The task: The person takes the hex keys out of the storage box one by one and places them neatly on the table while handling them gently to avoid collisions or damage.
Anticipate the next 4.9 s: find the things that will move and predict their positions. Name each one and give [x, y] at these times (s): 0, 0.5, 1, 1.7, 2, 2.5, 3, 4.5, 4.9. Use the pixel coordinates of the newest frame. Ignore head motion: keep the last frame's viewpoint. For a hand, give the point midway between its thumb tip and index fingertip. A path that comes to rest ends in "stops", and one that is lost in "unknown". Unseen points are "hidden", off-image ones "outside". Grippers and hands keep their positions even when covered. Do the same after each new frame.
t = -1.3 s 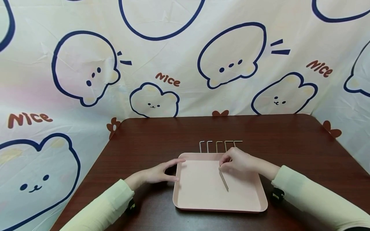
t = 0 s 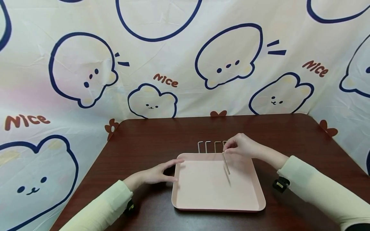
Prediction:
metal L-shaped hex key: [225, 162] [228, 157] [231, 151] [238, 143] [241, 139] [247, 134] [248, 135] [245, 146] [244, 146]
right hand: [221, 153] [224, 147] [227, 142] [235, 133] [239, 130] [245, 126] [247, 128] [241, 140] [241, 140]

